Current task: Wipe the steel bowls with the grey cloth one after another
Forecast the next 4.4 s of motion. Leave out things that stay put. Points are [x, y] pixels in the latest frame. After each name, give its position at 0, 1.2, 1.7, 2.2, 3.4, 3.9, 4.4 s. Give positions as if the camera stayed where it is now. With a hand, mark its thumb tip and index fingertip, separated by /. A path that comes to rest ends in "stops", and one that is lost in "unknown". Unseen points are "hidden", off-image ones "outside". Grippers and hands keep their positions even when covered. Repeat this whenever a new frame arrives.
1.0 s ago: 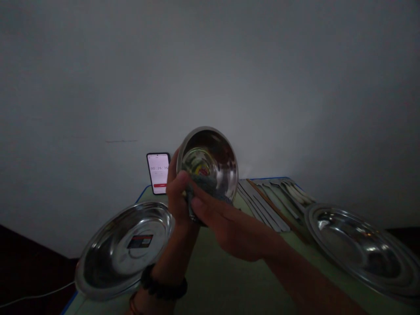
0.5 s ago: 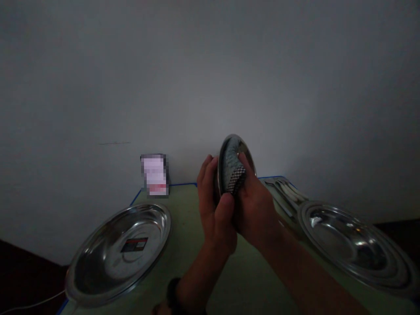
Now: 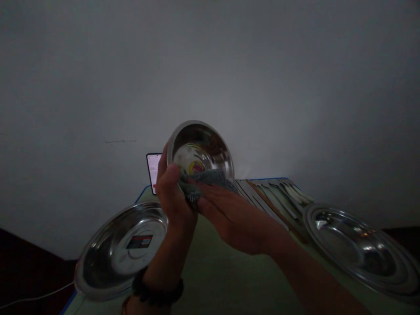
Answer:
steel bowl with yellow sticker: [199, 161] [235, 200] [219, 178] [186, 167] [280, 213] [256, 200] [282, 220]
grey cloth: [205, 182] [217, 175] [219, 192] [244, 235] [258, 252] stops
stack of nested steel bowls: [358, 248] [358, 248] [358, 248] [358, 248] [361, 249] [346, 228] [281, 210]
left hand: [174, 160]/[179, 142] [203, 162]/[210, 167] [185, 162]/[191, 171] [165, 152]/[175, 156] [254, 184]/[262, 191] [233, 175]/[240, 178] [251, 183]/[264, 190]
right hand: [198, 202]/[184, 181] [205, 205]/[203, 163] [208, 223]/[192, 194] [230, 212]/[225, 206] [365, 223]/[355, 216] [329, 195]/[320, 193] [291, 189]/[278, 186]

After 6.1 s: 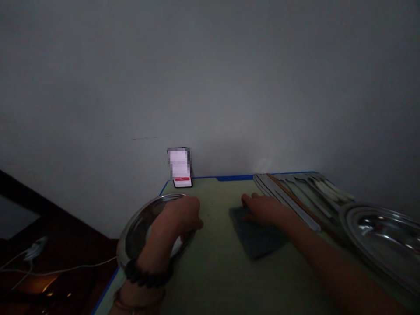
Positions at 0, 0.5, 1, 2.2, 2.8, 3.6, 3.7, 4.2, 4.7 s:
grey cloth: [258, 234] [258, 231] [274, 180] [262, 161] [239, 177] [237, 181] [238, 181] [259, 165] [241, 179]
steel bowl with black and red label: [150, 232] [168, 222] [258, 235] [252, 200] [244, 206] [220, 157] [221, 155] [239, 192] [242, 225]
left hand: [199, 223]/[193, 229] [186, 204]/[181, 214] [221, 204]/[232, 213] [229, 171]/[232, 166] [222, 186]/[228, 175] [205, 166]/[202, 142] [208, 167]/[203, 141] [229, 184]/[225, 176] unknown
right hand: [247, 218]/[245, 205] [248, 219]/[245, 201] [272, 166]/[280, 169] [254, 166]/[258, 161] [241, 184]/[243, 153] [242, 161]/[233, 171] [241, 163]/[233, 170] [257, 168]/[255, 156] [238, 187]/[233, 177]

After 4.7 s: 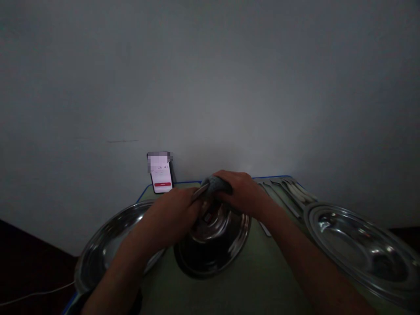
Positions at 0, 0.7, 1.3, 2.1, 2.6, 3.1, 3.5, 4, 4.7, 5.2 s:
grey cloth: [218, 186] [227, 182] [222, 178] [244, 164] [238, 169] [243, 183] [223, 175] [229, 184] [226, 170] [233, 171]
steel bowl with black and red label: [213, 232] [199, 165] [211, 205] [213, 163] [208, 170] [198, 185] [210, 201] [205, 188] [203, 168] [208, 165]
right hand: [214, 194]/[210, 184] [224, 167]/[222, 173] [227, 182]/[216, 177] [236, 157]/[235, 165] [227, 168]/[228, 168] [236, 163]/[238, 167] [224, 186]/[226, 179] [229, 176]/[234, 176] [216, 183]/[236, 153] [220, 174]/[224, 171]

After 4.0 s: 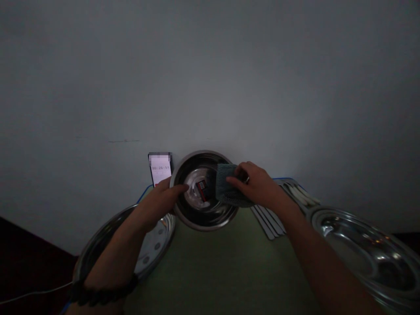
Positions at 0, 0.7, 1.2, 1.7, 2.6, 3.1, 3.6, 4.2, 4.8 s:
grey cloth: [230, 186] [227, 172] [235, 172] [241, 170] [228, 176] [223, 175] [239, 170] [235, 169] [225, 179]
steel bowl with black and red label: [205, 190] [204, 169] [209, 166] [216, 179] [200, 171] [198, 170] [211, 169] [209, 166] [218, 219]
left hand: [190, 186]/[189, 190] [194, 179]/[189, 167] [202, 182]/[194, 170] unknown
right hand: [230, 178]/[235, 178] [217, 185]/[238, 154] [221, 175]/[225, 173] [229, 173]/[237, 169] [232, 181]/[225, 165] [213, 193]/[217, 166] [227, 175]/[231, 168] [228, 172]/[236, 160] [226, 185]/[227, 178]

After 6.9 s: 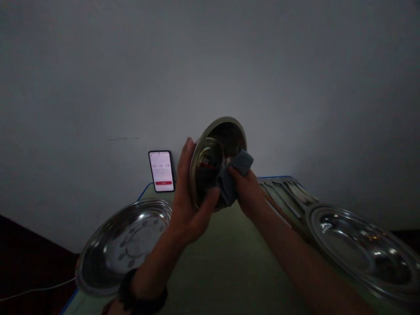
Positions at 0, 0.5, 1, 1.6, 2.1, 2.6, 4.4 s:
grey cloth: [233, 177] [230, 179] [233, 177] [225, 181] [232, 189] [225, 182] [220, 181]
steel bowl with black and red label: [218, 163] [212, 170] [209, 199] [203, 163] [204, 209] [200, 163] [195, 161]
left hand: [218, 189]/[184, 142] [206, 177]/[188, 142] [200, 188]/[199, 148] [192, 173]/[173, 134] [192, 197]/[200, 156] unknown
right hand: [228, 166]/[229, 162] [225, 176]/[230, 168] [228, 169]/[231, 163] [221, 174]/[229, 166] [223, 176]/[228, 173] [224, 171]/[232, 164] [222, 167]/[223, 162]

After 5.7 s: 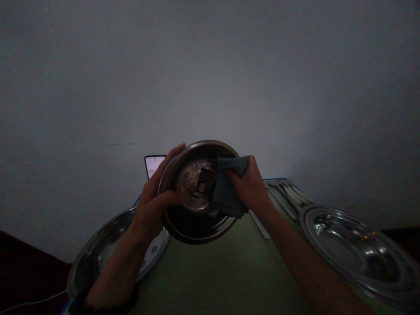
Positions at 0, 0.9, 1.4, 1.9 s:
grey cloth: [230, 186] [234, 183] [238, 187] [239, 182]
steel bowl with black and red label: [200, 191] [206, 181] [210, 202] [209, 179]
left hand: [187, 198]/[183, 147] [197, 192]/[179, 141] [194, 194]/[189, 147] [199, 188]/[177, 142]

